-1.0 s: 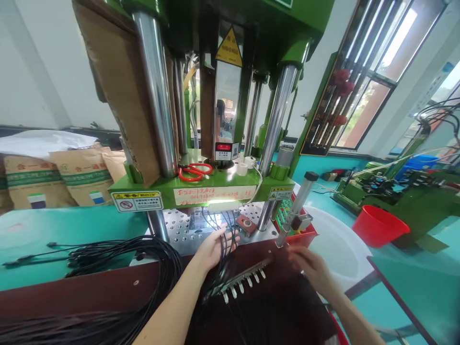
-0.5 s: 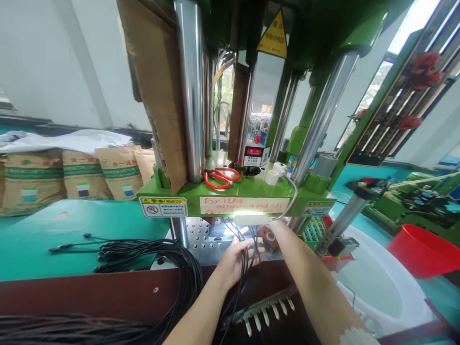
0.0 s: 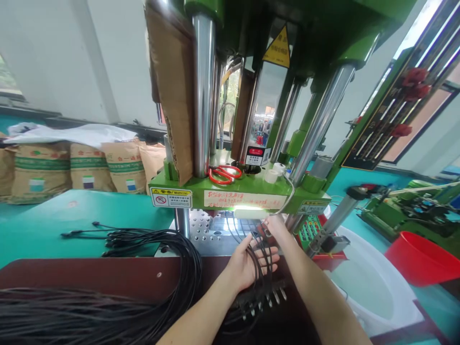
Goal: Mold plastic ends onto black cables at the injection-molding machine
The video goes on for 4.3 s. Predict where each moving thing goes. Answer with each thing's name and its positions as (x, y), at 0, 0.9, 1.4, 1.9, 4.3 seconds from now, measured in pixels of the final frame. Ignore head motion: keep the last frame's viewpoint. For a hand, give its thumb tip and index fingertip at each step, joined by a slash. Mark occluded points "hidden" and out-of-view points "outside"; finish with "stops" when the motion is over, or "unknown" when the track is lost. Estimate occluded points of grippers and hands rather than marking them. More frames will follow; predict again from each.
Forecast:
slotted metal fixture bar: hidden (256, 237) (254, 256) stops
slotted metal fixture bar: (260, 293) (260, 293) (260, 293) (252, 300) (240, 224)
bunch of black cables with molded ends: (260, 261) outside (118, 245) hidden hidden
small bunch of black cables with metal plugs: (264, 323) (264, 323) (264, 323) outside (242, 272)
left hand: (251, 234)/(263, 238) outside (132, 238)/(126, 240) (170, 251)/(166, 266) (229, 220)/(226, 220)
right hand: (266, 201)/(262, 207) (282, 232)/(281, 236) (283, 262)/(281, 255) (293, 291)/(275, 281) (252, 219)/(251, 220)

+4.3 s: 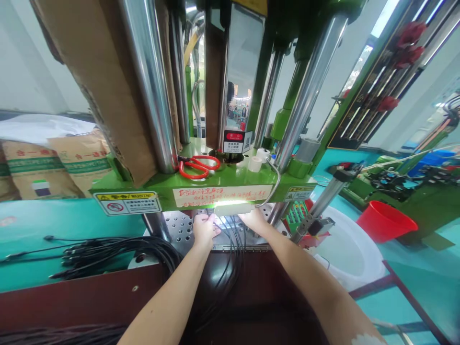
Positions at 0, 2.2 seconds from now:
left hand: (214, 215)/(211, 214) (225, 216)/(223, 210)
right hand: (239, 210)/(239, 211) (229, 214)/(229, 214)

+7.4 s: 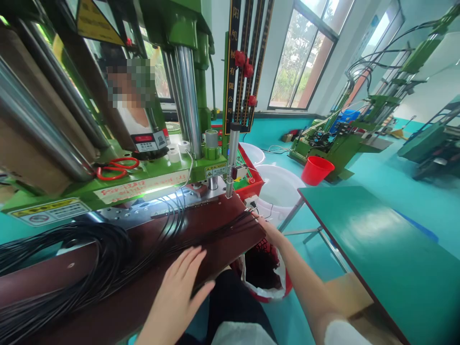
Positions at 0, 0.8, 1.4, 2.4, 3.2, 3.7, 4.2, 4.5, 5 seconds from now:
slotted metal fixture bar: (201, 204) (201, 204) (201, 204) (201, 204) (223, 218) (220, 218) (218, 219) (220, 217) (215, 220)
small bunch of black cables with metal plugs: (219, 233) (221, 228) (225, 287) (211, 270) (209, 279) stops
left hand: (211, 264)/(203, 246) (214, 237)/(213, 236) (230, 277)/(236, 284) (218, 235)/(221, 242) (228, 236)/(227, 245) (229, 237)/(228, 242) (222, 232)/(221, 239) (223, 231)/(219, 239) (217, 232)/(216, 238)
right hand: (257, 216)/(250, 212) (246, 228)/(244, 217) (217, 263)/(199, 261) (209, 218)/(198, 214) (233, 221)/(224, 220) (231, 224)/(223, 219) (229, 227)/(222, 221) (231, 224)/(223, 219) (228, 228)/(221, 222)

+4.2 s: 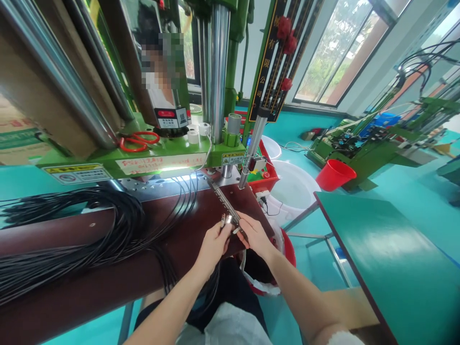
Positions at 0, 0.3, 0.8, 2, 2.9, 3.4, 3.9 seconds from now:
slotted metal fixture bar: (229, 209) (231, 207) (225, 210) (222, 212) (225, 215) (221, 216) (220, 213)
left hand: (232, 223)/(230, 230) (233, 223)/(227, 230) (227, 222)/(224, 228) (215, 214)/(211, 224) (203, 212)/(203, 221) (213, 217)/(205, 226) (196, 212)/(199, 221)
right hand: (240, 220)/(232, 211) (242, 217)/(234, 210) (238, 221)/(231, 213) (237, 223)/(229, 216) stops

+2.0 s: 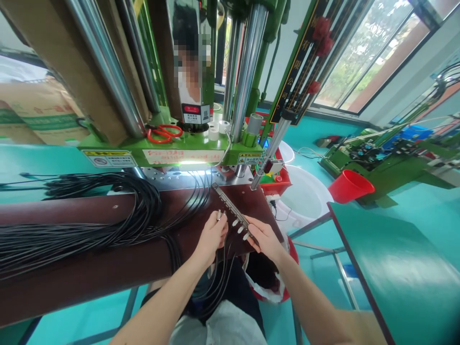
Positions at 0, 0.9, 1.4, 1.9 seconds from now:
left hand: (227, 212)/(223, 222) (216, 208)/(215, 217) (225, 215)/(216, 222) (210, 207)/(211, 216)

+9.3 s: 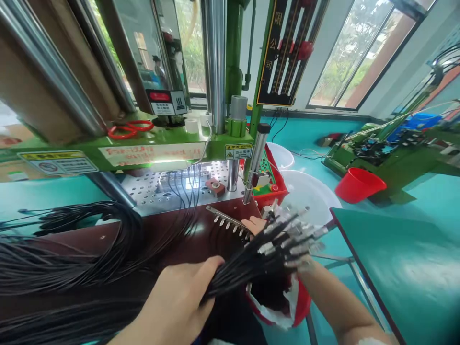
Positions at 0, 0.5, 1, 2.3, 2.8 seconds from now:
small bunch of black cables with metal plugs: (187, 217) (187, 217) (187, 217) (187, 213) (190, 206)
thick bundle of black cables with metal plugs: (187, 292) (192, 287) (196, 282) (10, 256) (10, 256)

